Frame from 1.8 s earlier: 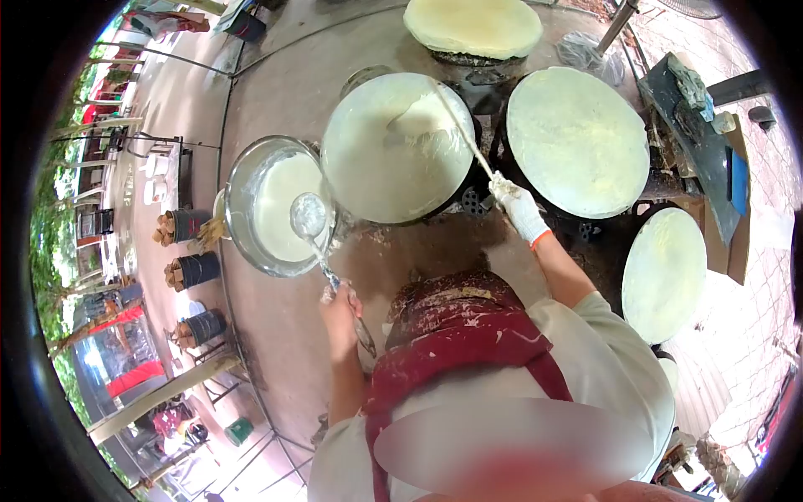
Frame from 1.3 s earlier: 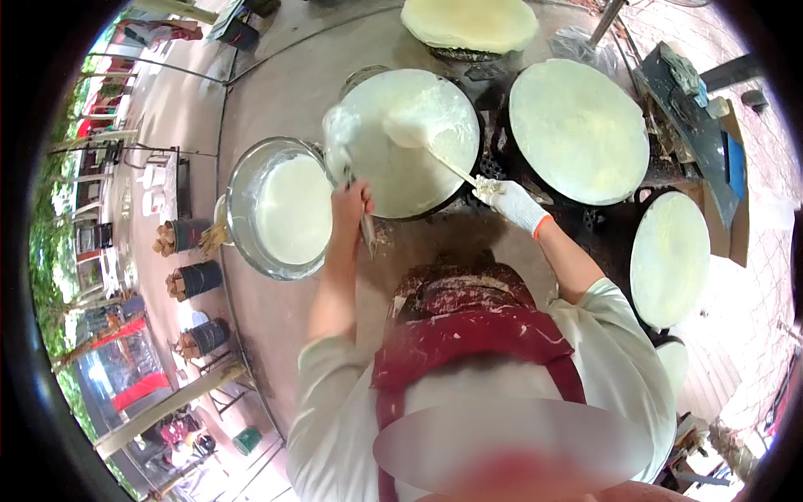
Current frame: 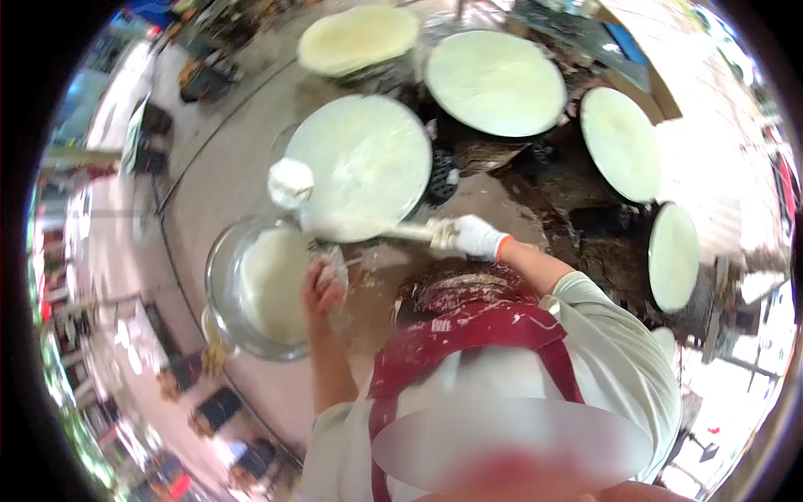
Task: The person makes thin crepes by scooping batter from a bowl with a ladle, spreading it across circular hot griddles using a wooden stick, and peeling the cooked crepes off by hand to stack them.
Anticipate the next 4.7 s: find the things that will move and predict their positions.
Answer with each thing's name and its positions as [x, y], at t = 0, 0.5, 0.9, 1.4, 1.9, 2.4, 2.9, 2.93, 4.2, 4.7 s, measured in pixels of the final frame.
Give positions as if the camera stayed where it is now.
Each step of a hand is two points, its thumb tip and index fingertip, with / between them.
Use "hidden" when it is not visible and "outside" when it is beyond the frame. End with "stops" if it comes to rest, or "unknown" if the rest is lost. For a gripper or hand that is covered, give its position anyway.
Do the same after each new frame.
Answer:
metal ladle: [305, 223] [405, 146] [480, 87] [472, 106] [464, 125] [441, 130] [455, 76] [472, 77] [693, 197] [685, 173]
wooden spreading stick: [389, 231] [598, 150] [577, 97] [527, 19] [523, 2] outside [659, 26] [672, 39] [712, 282] [729, 263]
thin round crepe: [496, 83] [496, 83] [496, 83] [496, 83] [505, 73] [506, 70] [614, 86] [625, 95] [673, 257] [696, 252]
left hand: [313, 266]/[323, 262] [393, 170]/[408, 168] [472, 110]/[487, 107] [476, 134]/[493, 124] [476, 157]/[489, 140] [442, 156]/[457, 146] [437, 99]/[444, 99] [451, 92]/[460, 95] [688, 194]/[691, 202] [680, 168]/[683, 178]
right hand: [442, 238]/[436, 229] [607, 196]/[620, 185] [608, 139]/[610, 129] [547, 51]/[554, 35] [541, 30]/[537, 28] [531, 32]/[524, 24] [645, 67]/[644, 65] [655, 78]/[655, 75] [689, 294]/[693, 296] [712, 274]/[716, 275]

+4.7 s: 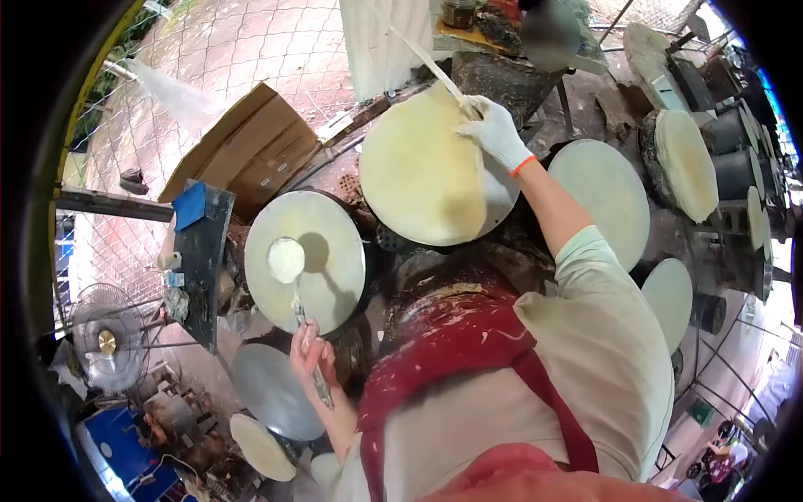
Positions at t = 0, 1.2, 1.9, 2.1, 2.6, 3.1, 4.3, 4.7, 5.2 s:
metal ladle: [297, 305] [470, 331] [442, 475] outside outside [436, 493] outside outside [452, 355]
wooden spreading stick: [439, 75] [662, 121] [645, 120] outside outside [428, 476] [443, 480] [447, 431] [544, 256]
thin round crepe: [424, 167] [694, 167] [686, 164] stops
thin round crepe: [424, 169] [703, 172] hidden hidden hidden hidden hidden hidden hidden
left hand: [296, 329]/[306, 324] [468, 376]/[473, 365] [450, 488]/[452, 480] outside outside [450, 497]/[453, 496] outside outside [449, 375]/[463, 379]
right hand: [462, 128]/[463, 108] [682, 157]/[684, 142] [613, 173]/[603, 162] outside outside [463, 476]/[451, 465] [491, 468]/[478, 462] [501, 435]/[493, 422] [568, 307]/[564, 295]

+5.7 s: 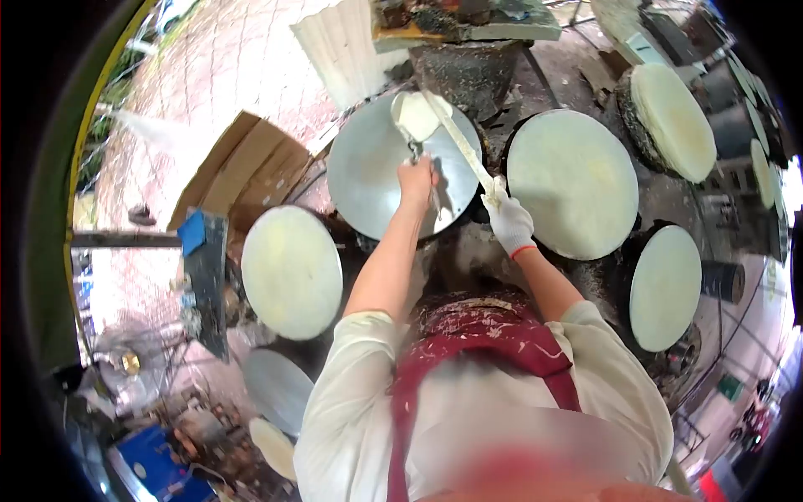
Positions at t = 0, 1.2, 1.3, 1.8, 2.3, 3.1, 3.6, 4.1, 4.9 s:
metal ladle: [415, 144] [293, 246] [296, 247] [318, 261] [328, 276] [343, 247] [294, 255] [285, 329] [336, 312]
wooden spreading stick: [460, 143] [443, 138] [435, 140] [396, 150] [390, 166] [400, 178] [364, 225] [408, 243] [451, 164]
left hand: [425, 152]/[427, 162] [312, 262]/[317, 270] [315, 263]/[319, 271] [335, 271]/[341, 278] [345, 287]/[348, 296] [352, 274]/[346, 278] [321, 286]/[324, 288] [306, 343]/[308, 351] [360, 327]/[364, 335]
right hand: [487, 199]/[498, 183] [458, 164]/[461, 155] [456, 163]/[459, 157] [446, 160]/[446, 161] [445, 155]/[441, 155] [456, 163]/[460, 166] [380, 248]/[382, 256] [403, 250]/[411, 256] [479, 205]/[491, 205]

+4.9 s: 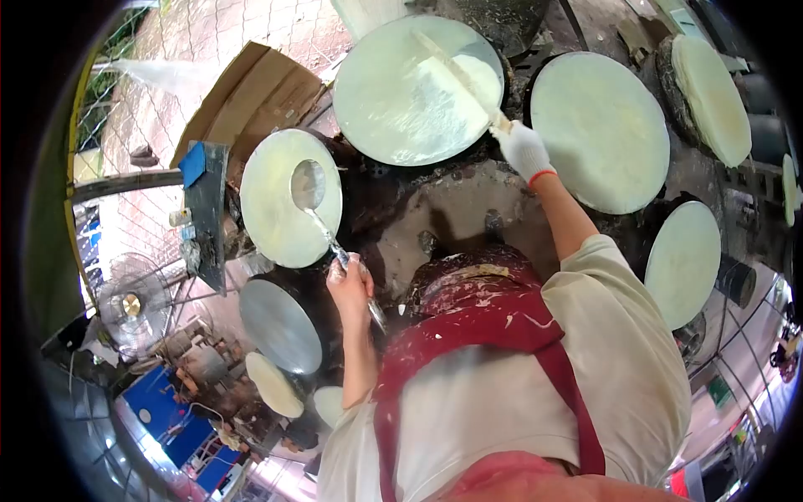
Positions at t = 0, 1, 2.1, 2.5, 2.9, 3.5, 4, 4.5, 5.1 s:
metal ladle: [327, 236] [360, 187] [396, 118] [287, 188] [235, 351] [253, 379] [287, 409] [304, 415] [303, 419]
wooden spreading stick: [469, 88] [491, 103] [459, 125] [476, 115] [279, 254] [266, 328] [263, 336] [245, 321] [271, 334]
left hand: [353, 254]/[357, 263] [383, 211]/[386, 218] [396, 126]/[398, 129] [294, 226]/[299, 230] [245, 353]/[252, 357] [265, 374]/[266, 377] [297, 404]/[301, 404] [313, 410]/[315, 410] [307, 416]/[311, 412]
right hand: [498, 134]/[511, 137] [508, 156]/[509, 145] [486, 165]/[482, 161] [494, 151]/[497, 135] [326, 272]/[322, 246] [288, 332]/[293, 319] [279, 329]/[281, 322] [261, 312]/[262, 306] [268, 311]/[272, 310]

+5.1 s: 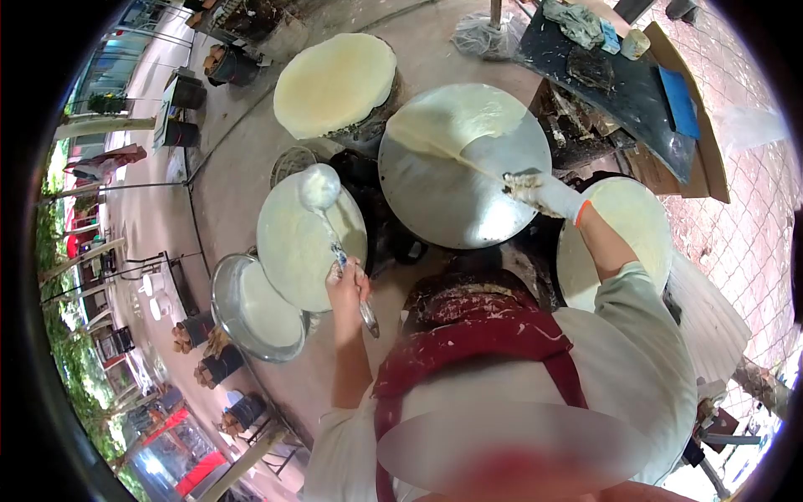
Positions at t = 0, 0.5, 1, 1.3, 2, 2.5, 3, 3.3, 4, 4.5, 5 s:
metal ladle: [335, 241] [351, 207] [380, 244] [414, 264] [317, 278] [356, 289] [388, 282] [382, 277] [400, 273] [427, 234] [452, 208]
wooden spreading stick: [470, 164] [473, 183] [470, 197] [512, 219] [465, 243] [482, 239] [487, 225] [518, 141] [524, 212] [533, 195] [482, 239]
left hand: [350, 258]/[358, 264] [359, 228]/[358, 237] [379, 273]/[373, 271] [400, 299]/[394, 297] [330, 307]/[332, 311] [372, 312]/[376, 317] [406, 307]/[405, 319] [398, 307]/[401, 314] [414, 301]/[412, 314] [441, 252]/[438, 263] [471, 224]/[467, 228]
right hand: [519, 191]/[512, 187] [532, 192]/[520, 181] [534, 214]/[522, 205] [521, 271]/[514, 268] [452, 266]/[456, 269] [500, 267]/[506, 263] [521, 266]/[532, 250] [549, 185]/[563, 170] [536, 261]/[531, 259] [552, 242]/[549, 234] [491, 283]/[485, 279]

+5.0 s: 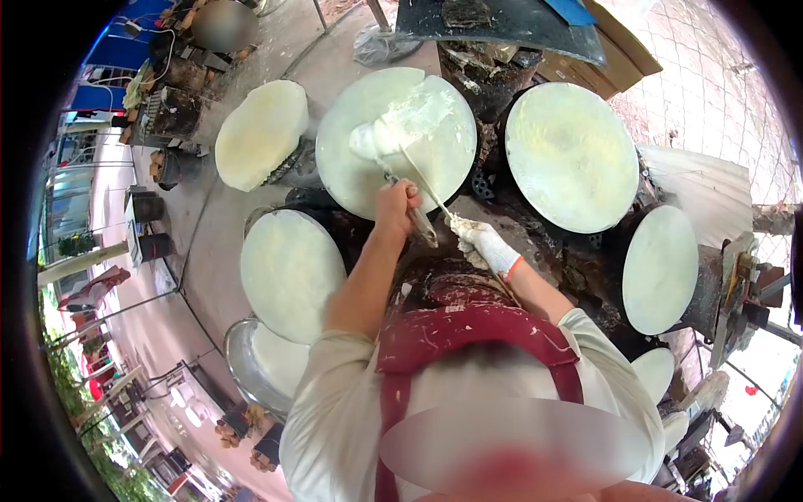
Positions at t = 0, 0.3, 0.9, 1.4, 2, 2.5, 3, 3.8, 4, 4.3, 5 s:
metal ladle: [385, 172] [378, 177] [416, 104] [371, 95] [458, 173] [581, 219] [589, 217] [564, 200] [557, 194] [551, 190] [535, 172]
wooden spreading stick: [429, 191] [426, 189] [460, 121] [502, 91] [568, 438] [642, 287] [585, 248] [562, 226] [579, 226] [586, 214] [587, 217]
left hand: [409, 179]/[407, 183] [398, 182]/[394, 189] [429, 109]/[428, 114] [377, 118]/[382, 124] [430, 182]/[442, 183] [576, 227]/[572, 234] [587, 235]/[584, 240] [569, 205]/[570, 213] [559, 197]/[560, 204] [556, 190]/[559, 200] [510, 180]/[516, 189]
right hand: [458, 226]/[452, 226] [454, 222]/[451, 223] [490, 168]/[495, 162] [509, 156]/[505, 158] [450, 428]/[461, 413] [603, 352]/[615, 341] [567, 299]/[574, 291] [553, 268]/[566, 262] [559, 270]/[571, 266] [568, 259]/[580, 255] [577, 268]/[586, 257]

